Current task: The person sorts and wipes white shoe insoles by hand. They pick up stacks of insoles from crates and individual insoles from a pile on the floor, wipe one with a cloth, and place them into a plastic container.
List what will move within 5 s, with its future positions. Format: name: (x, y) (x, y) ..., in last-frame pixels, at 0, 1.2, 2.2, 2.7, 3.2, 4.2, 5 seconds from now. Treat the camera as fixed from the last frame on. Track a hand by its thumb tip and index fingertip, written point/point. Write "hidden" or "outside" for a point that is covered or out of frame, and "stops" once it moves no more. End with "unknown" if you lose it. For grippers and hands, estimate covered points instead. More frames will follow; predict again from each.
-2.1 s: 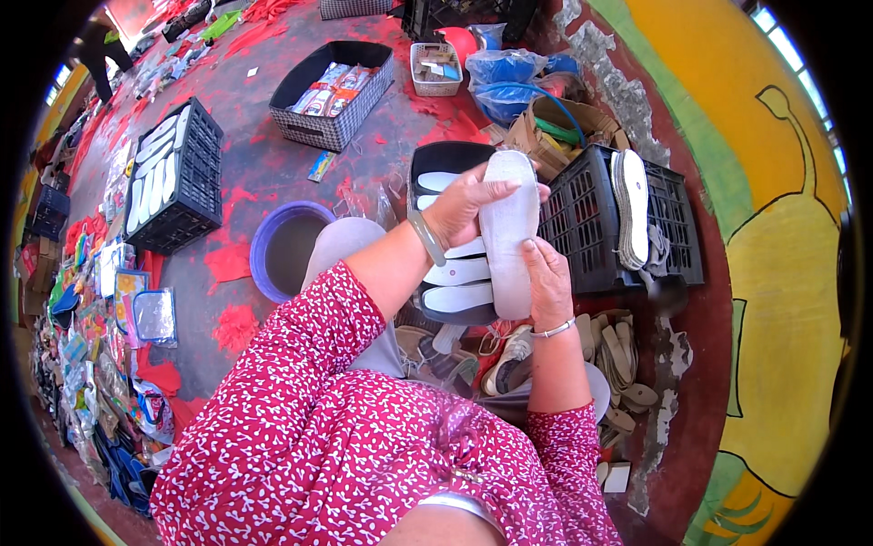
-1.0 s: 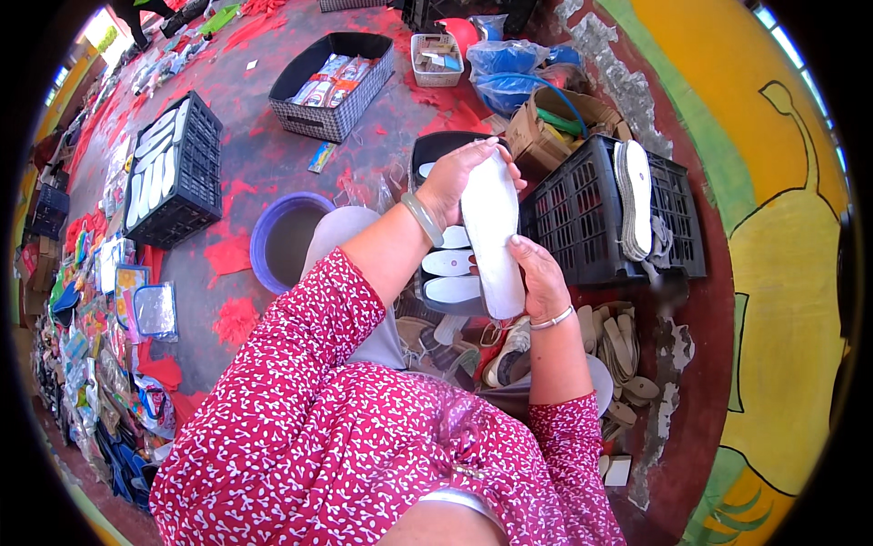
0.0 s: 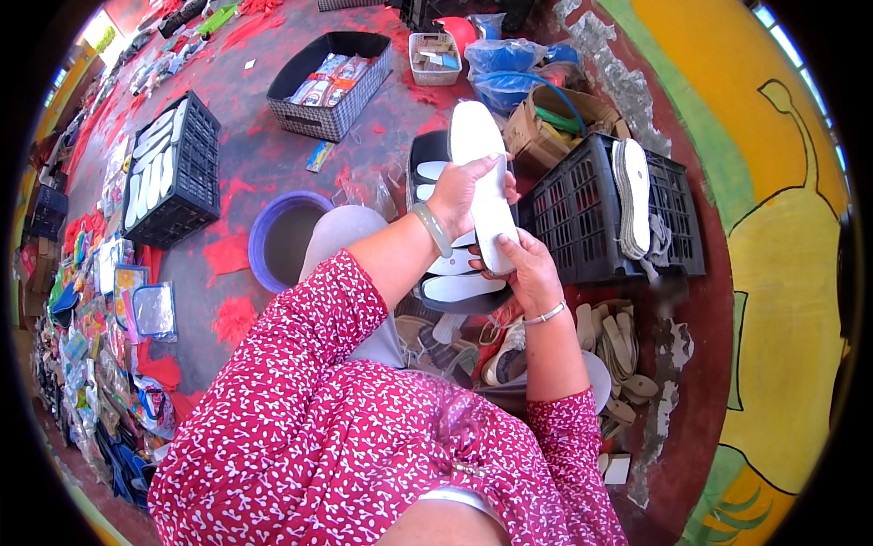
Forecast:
white shoe insole: (487, 191) (488, 176) (495, 178) (478, 185) (493, 173) (507, 216) (479, 273)
left hand: (494, 157)/(509, 158) (466, 116)/(480, 108) (503, 171)/(517, 161) (453, 115)/(474, 114) (507, 169)/(522, 170) (504, 202)/(500, 204) (464, 158)/(471, 152)
right hand: (502, 234)/(490, 229) (525, 235)/(512, 230) (521, 237)/(504, 231) (503, 247)/(487, 242) (513, 237)/(499, 235) (489, 250)/(542, 205) (474, 273)/(473, 266)

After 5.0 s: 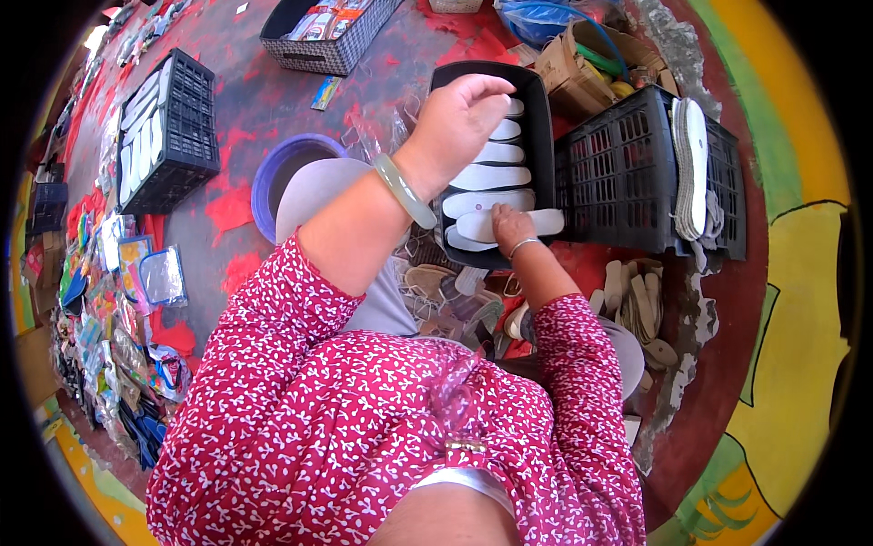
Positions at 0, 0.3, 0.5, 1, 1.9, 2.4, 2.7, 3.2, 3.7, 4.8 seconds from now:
white shoe insole: (509, 224) (492, 229) (494, 225) (494, 227) (492, 231) (530, 261) stops
white shoe insole: (697, 167) (697, 167) (697, 167) (697, 167) (697, 167) (697, 167) (697, 167) (693, 159) (711, 171) (577, 170)
left hand: (504, 101)/(512, 94) (510, 114)/(519, 111) (514, 120)/(523, 118) (520, 123)/(529, 122) (519, 138)/(528, 140) (540, 126)/(529, 157) (562, 141)/(564, 156) (574, 160)/(569, 173) (569, 155)/(561, 168) (583, 152)/(581, 168)
right hand: (501, 222)/(500, 213) (484, 237)/(481, 226) (486, 236)/(482, 223) (481, 234)/(482, 227) (478, 251)/(469, 234) (519, 177)/(524, 178) (686, 199)/(706, 198) (691, 197)/(695, 202) (713, 205)/(709, 208) (659, 186)/(648, 196)

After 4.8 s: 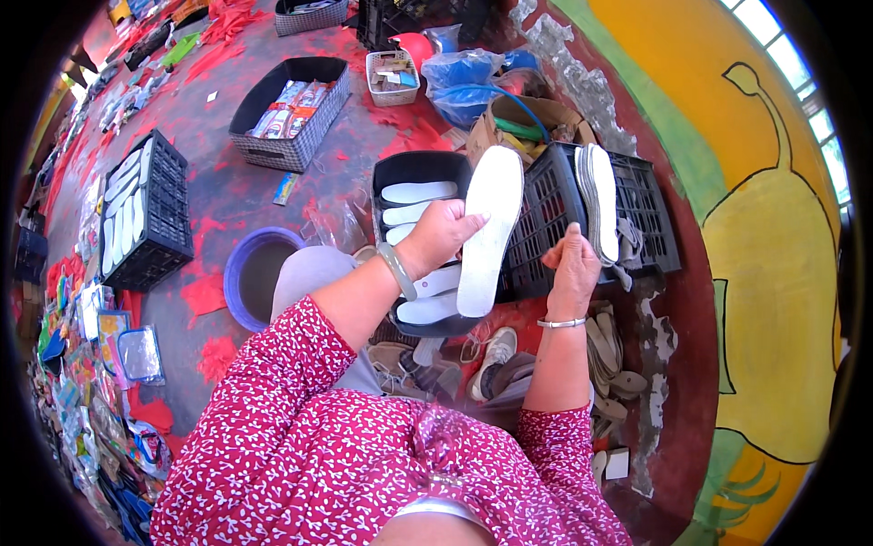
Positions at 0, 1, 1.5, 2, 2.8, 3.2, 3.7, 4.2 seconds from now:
white shoe insole: (488, 232) (485, 270) (489, 265) (485, 248) (485, 257) (496, 256) (498, 276) (492, 286)
left hand: (488, 217)/(491, 230) (501, 258)/(498, 257) (502, 238)/(508, 246) (491, 221)/(501, 226) (478, 199)/(505, 228) (496, 224)/(503, 238) (507, 240)/(507, 263) (508, 266)/(505, 274)
right hand: (563, 227)/(556, 239) (544, 226)/(529, 229) (551, 224)/(530, 230) (520, 228)/(517, 245) (503, 240)/(492, 256) (535, 230)/(516, 233) (553, 226)/(527, 214) (551, 231)/(528, 222)

